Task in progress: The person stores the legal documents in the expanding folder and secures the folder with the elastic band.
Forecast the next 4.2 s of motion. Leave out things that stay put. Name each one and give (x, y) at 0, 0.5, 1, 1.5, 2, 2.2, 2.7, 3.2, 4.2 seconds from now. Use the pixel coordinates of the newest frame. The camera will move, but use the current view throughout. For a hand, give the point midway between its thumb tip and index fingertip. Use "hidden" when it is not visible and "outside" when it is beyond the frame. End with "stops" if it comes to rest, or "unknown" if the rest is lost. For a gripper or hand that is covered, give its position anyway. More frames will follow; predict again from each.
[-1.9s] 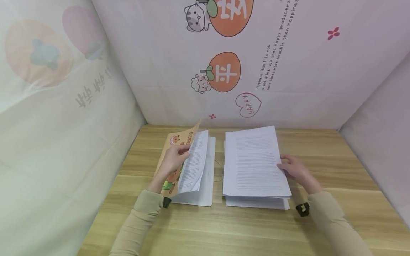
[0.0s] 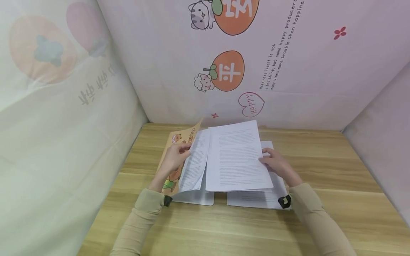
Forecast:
stack of printed white documents: (237, 156) (235, 156) (230, 158) (226, 158) (226, 159) (226, 160) (223, 159) (222, 161) (217, 161)
right hand: (263, 157) (262, 156) (257, 156) (253, 156) (254, 158) (254, 159) (249, 157) (249, 158) (242, 158)

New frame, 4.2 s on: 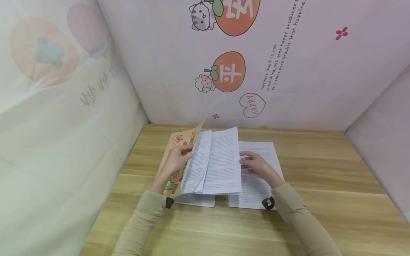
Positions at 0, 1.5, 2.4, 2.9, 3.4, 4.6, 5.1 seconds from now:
stack of printed white documents: (218, 162) (215, 163) (212, 164) (210, 164) (208, 165) stops
right hand: (243, 158) (231, 158) (223, 159) (220, 159) (217, 158) stops

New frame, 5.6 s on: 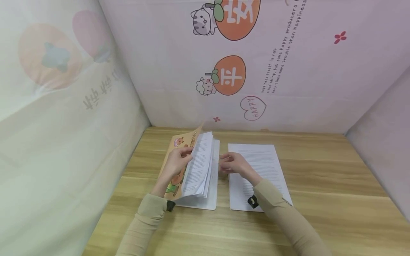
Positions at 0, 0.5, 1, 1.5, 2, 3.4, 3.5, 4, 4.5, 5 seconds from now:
right hand: (225, 162) (239, 163) (252, 166) (263, 169) (274, 169) (278, 169) (278, 170) (278, 170) (278, 172) (279, 174)

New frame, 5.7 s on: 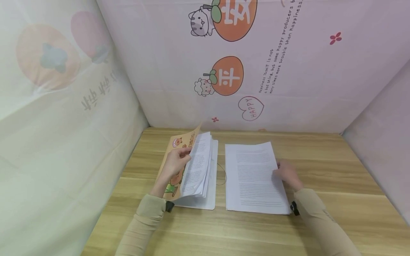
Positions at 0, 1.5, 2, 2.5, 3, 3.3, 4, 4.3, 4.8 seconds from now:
stack of printed white documents: (253, 177) (256, 169) (257, 165) (247, 165) (243, 164) (240, 165) (234, 165) (231, 164) (226, 165)
right hand: (281, 171) (285, 165) (286, 162) (275, 162) (271, 161) (268, 161) (262, 160) (260, 159) (253, 160)

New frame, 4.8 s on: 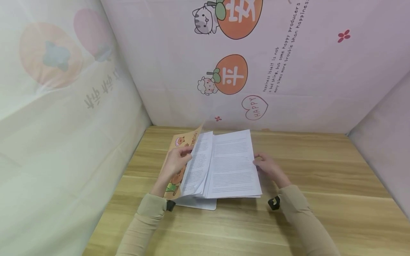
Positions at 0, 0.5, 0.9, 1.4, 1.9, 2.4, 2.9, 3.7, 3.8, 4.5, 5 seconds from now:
stack of printed white documents: (229, 165) (225, 165) (222, 165) (220, 165) (217, 167) (217, 168) (216, 168) (215, 169) (214, 170) stops
right hand: (257, 160) (252, 160) (245, 160) (240, 159) (234, 161) (233, 163) (230, 162) (224, 165) (223, 165) stops

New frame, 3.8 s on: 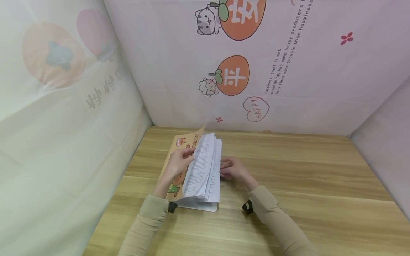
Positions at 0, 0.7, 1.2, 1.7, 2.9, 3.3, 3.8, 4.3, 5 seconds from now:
left hand: (198, 153) (198, 153) (198, 153) (199, 154) (214, 170) (218, 175) (222, 179) (217, 179) (208, 176)
right hand: (224, 167) (221, 168) (221, 166) (220, 167) (237, 169) (237, 170) (234, 172) (231, 177) (229, 175)

